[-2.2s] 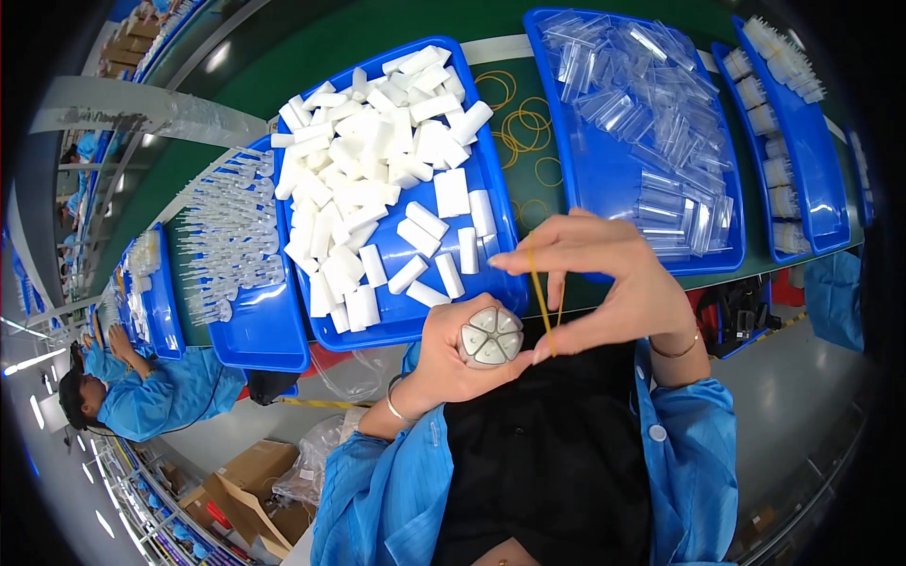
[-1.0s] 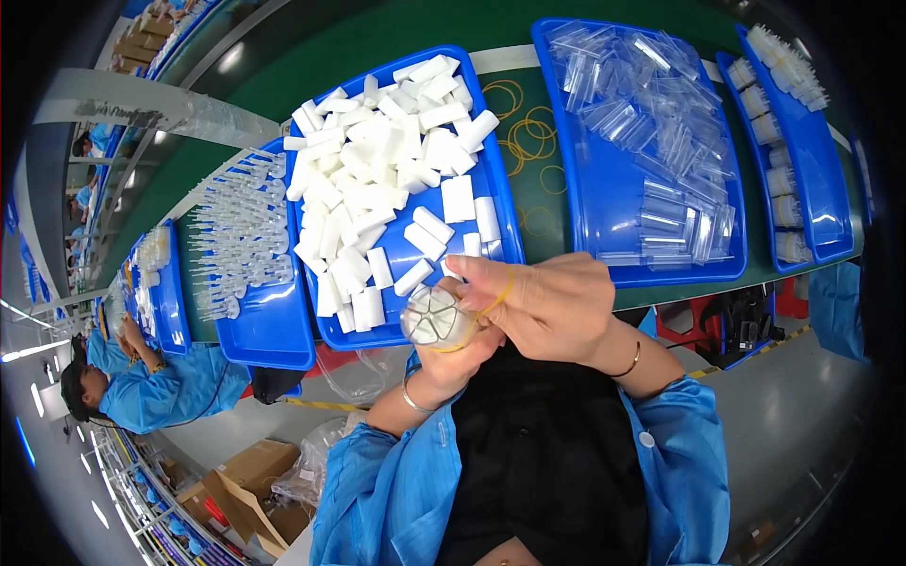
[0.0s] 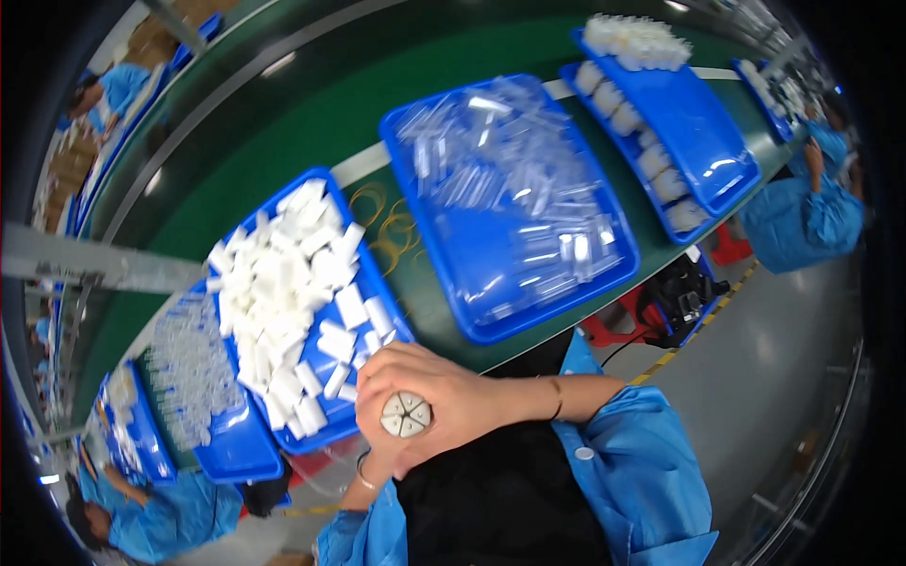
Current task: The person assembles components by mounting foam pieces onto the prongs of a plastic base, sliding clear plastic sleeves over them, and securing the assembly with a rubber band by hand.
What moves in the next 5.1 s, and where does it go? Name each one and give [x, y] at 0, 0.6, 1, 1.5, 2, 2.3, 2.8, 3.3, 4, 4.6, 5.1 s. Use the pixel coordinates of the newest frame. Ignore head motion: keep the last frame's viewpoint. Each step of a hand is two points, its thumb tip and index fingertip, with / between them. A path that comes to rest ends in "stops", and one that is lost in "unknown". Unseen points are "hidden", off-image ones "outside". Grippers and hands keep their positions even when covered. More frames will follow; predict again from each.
sleeved foam assembly: [406, 415] [619, 99] [622, 49] [622, 51] [621, 51] [619, 50] [634, 41] hidden hidden hidden hidden
pronged plastic base: hidden hidden hidden hidden hidden hidden hidden [210, 408] [203, 437] [198, 474] [333, 409]
white foam piece: [372, 342] [372, 342] [372, 342] [372, 342] [372, 342] [372, 342] [372, 342] [372, 342] [372, 342] [368, 360] [409, 350]
left hand: [441, 400]/[419, 376] [407, 383]/[395, 363] [391, 370]/[395, 366] [394, 371]/[399, 366] [395, 371]/[400, 368] [394, 370]/[400, 367] [383, 377]/[391, 376] [230, 418]/[227, 413] [213, 437]/[196, 449] [209, 463]/[191, 460] [364, 438]/[338, 388]
right hand: [402, 468]/[370, 407] [581, 104]/[609, 89] [610, 43]/[632, 34] [624, 66]/[658, 50] [611, 71]/[637, 76] [612, 70]/[634, 77] [601, 173]/[611, 157] [414, 351]/[404, 333] [374, 384]/[358, 353] [380, 365]/[374, 358] [417, 337]/[399, 338]

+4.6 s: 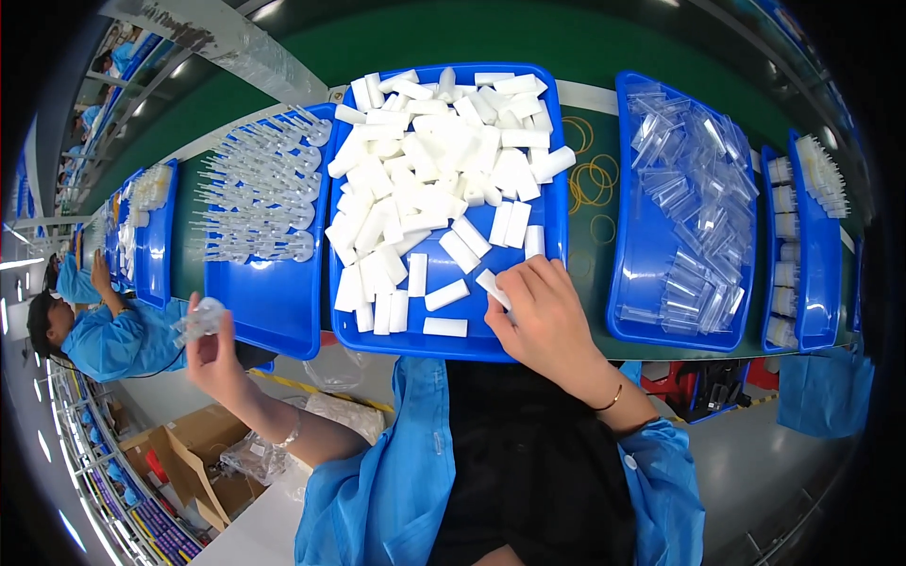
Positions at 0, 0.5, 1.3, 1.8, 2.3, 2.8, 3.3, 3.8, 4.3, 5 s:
pronged plastic base: [202, 320] [447, 327] [502, 334] [503, 339] [502, 338] [500, 344] [399, 317] [414, 310] [447, 318] [457, 322]
white foam piece: [493, 287] [564, 307] [599, 327] [593, 334] [553, 340] [523, 356] [418, 323] [447, 313] [476, 318] hidden
white foam piece: [459, 252] [459, 252] [459, 252] [459, 252] [459, 252] [459, 252] [459, 252] [481, 257] [544, 306] [518, 318]
left hand: [224, 312]/[201, 300] [461, 373]/[457, 304] [502, 372]/[491, 296] [504, 376]/[490, 301] [504, 373]/[490, 303] [503, 382]/[493, 307] [396, 342]/[389, 284] [408, 329]/[396, 279] [448, 336]/[432, 284] [461, 343]/[440, 289]
right hand: [505, 300]/[509, 291] [588, 301]/[568, 292] [618, 327]/[616, 308] [615, 331]/[604, 314] [576, 337]/[575, 327] [549, 365]/[563, 346] [483, 291]/[469, 266] [498, 285]/[492, 256] [558, 303]/[546, 290] [551, 310]/[542, 301]

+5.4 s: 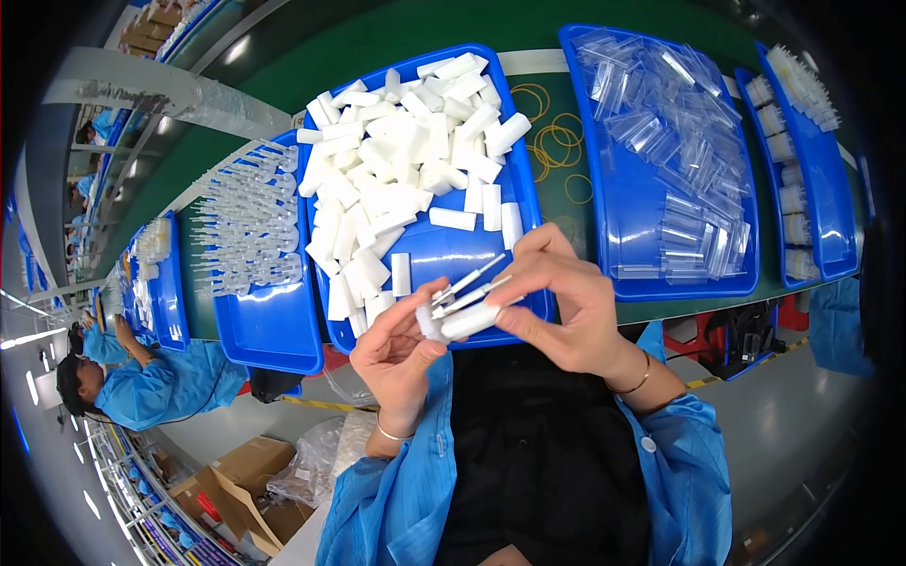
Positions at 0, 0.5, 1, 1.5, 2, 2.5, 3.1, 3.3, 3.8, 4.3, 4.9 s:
pronged plastic base: [435, 320] [349, 304] [388, 311] [436, 313] [458, 318] [452, 310] [456, 317] [457, 315] [443, 314] [384, 305] [440, 320]
white foam piece: [470, 320] [362, 306] [417, 308] hidden hidden hidden hidden hidden hidden hidden hidden
white foam piece: [431, 318] [431, 318] [505, 285] [535, 279] [541, 280] [525, 274] [522, 279] [499, 297] [473, 311] [408, 309] hidden
white foam piece: [513, 278] [513, 278] hidden hidden hidden hidden hidden hidden hidden [507, 319] [555, 278]
left hand: [442, 337]/[416, 286] [331, 317]/[334, 278] [379, 326]/[370, 293] [443, 331]/[420, 285] [474, 338]/[450, 296] [468, 326]/[441, 287] [473, 334]/[445, 297] [474, 332]/[447, 295] [462, 334]/[437, 283] [368, 327]/[371, 277] [455, 341]/[429, 300]
right hand: [504, 315]/[506, 295] [443, 341]/[440, 318] [521, 285]/[514, 272] [557, 262]/[551, 252] [558, 253]/[562, 251] [543, 261]/[534, 251] [544, 257]/[529, 252] [520, 279]/[512, 275] [509, 299]/[507, 286] [520, 337]/[516, 317] [569, 282]/[557, 262]

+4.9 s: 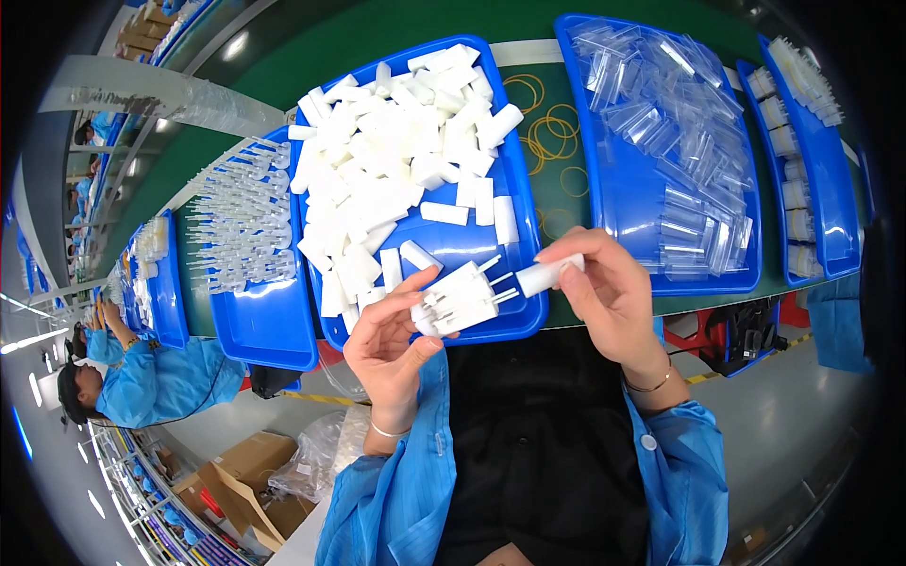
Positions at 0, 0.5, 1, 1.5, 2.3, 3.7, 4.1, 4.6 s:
pronged plastic base: [430, 317] [433, 314] [431, 312] [429, 308] [435, 308] [349, 307] [369, 309] [415, 314]
white foam piece: [548, 275] [544, 281] [512, 300] [507, 298] [480, 310] hidden hidden hidden
white foam piece: [443, 214] [443, 214] [443, 214] [443, 214] [443, 214] [427, 250] [472, 254] [541, 262]
left hand: [446, 339]/[419, 297] [450, 336]/[418, 290] [441, 328]/[412, 289] [440, 324]/[412, 286] [439, 322]/[412, 282] [324, 339]/[313, 287] [350, 331]/[335, 279] [413, 336]/[398, 283]
right hand: [563, 279]/[549, 258] [568, 263]/[540, 262] [532, 294]/[518, 286] [535, 283]/[514, 280] [503, 307]/[496, 290] [451, 284]/[432, 252] [471, 284]/[455, 261] [558, 252]/[552, 245]

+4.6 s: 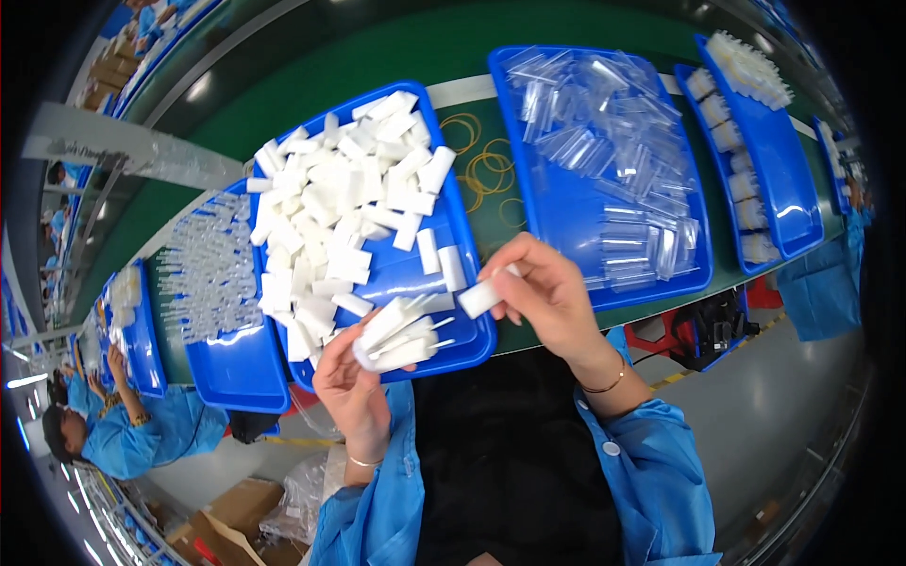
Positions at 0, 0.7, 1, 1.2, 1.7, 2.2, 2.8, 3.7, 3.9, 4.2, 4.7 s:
pronged plastic base: [374, 352] [401, 355] [408, 357] [399, 353] [408, 354] [393, 340] stops
white foam piece: [486, 293] [470, 321] [451, 333] [447, 331] [434, 355] hidden hidden hidden hidden hidden hidden
clear plastic sleeve: hidden hidden hidden hidden hidden [615, 235] [596, 209] [482, 336] [482, 336] [480, 328] [469, 351]
left hand: [373, 372]/[356, 324] [423, 375]/[388, 331] [433, 374]/[397, 333] [424, 372]/[387, 330] [422, 378]/[393, 329] [386, 360]/[373, 311] [385, 364]/[378, 316] [417, 374]/[397, 336] [413, 375]/[392, 337] [418, 379]/[389, 339] [442, 371]/[431, 350]
right hand: [497, 283]/[491, 277] [484, 307]/[467, 304] [474, 321]/[457, 318] [471, 322]/[462, 308] [491, 325]/[495, 303] [602, 250]/[613, 222] [591, 224]/[594, 203] [502, 337]/[494, 321] [499, 337]/[493, 320] [499, 331]/[494, 314] [486, 350]/[481, 335]

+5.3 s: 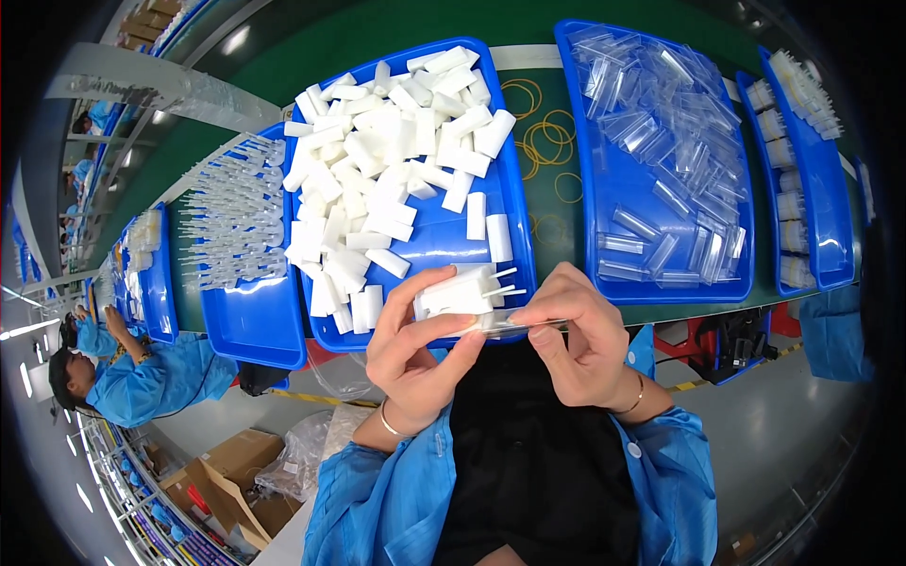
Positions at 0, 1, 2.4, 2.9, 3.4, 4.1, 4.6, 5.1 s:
pronged plastic base: [426, 306] [441, 328] [410, 316] [425, 315] [451, 316] [435, 310] stops
clear plastic sleeve: hidden hidden [655, 206] [646, 194] [570, 285] [528, 302] [518, 321] [508, 324]
left hand: [482, 334]/[466, 317] [457, 363]/[448, 316] [384, 330]/[401, 273] [415, 337]/[423, 277] [464, 351]/[454, 305] [465, 342]/[439, 306] [482, 345]/[468, 324] [479, 334]/[465, 321]
right hand: [526, 328]/[523, 317] [559, 309]/[546, 291] [648, 225]/[661, 201] [654, 209]/[656, 196] [606, 283]/[595, 261] [559, 301]/[549, 286] [550, 309]/[542, 297] [538, 317]/[532, 305]

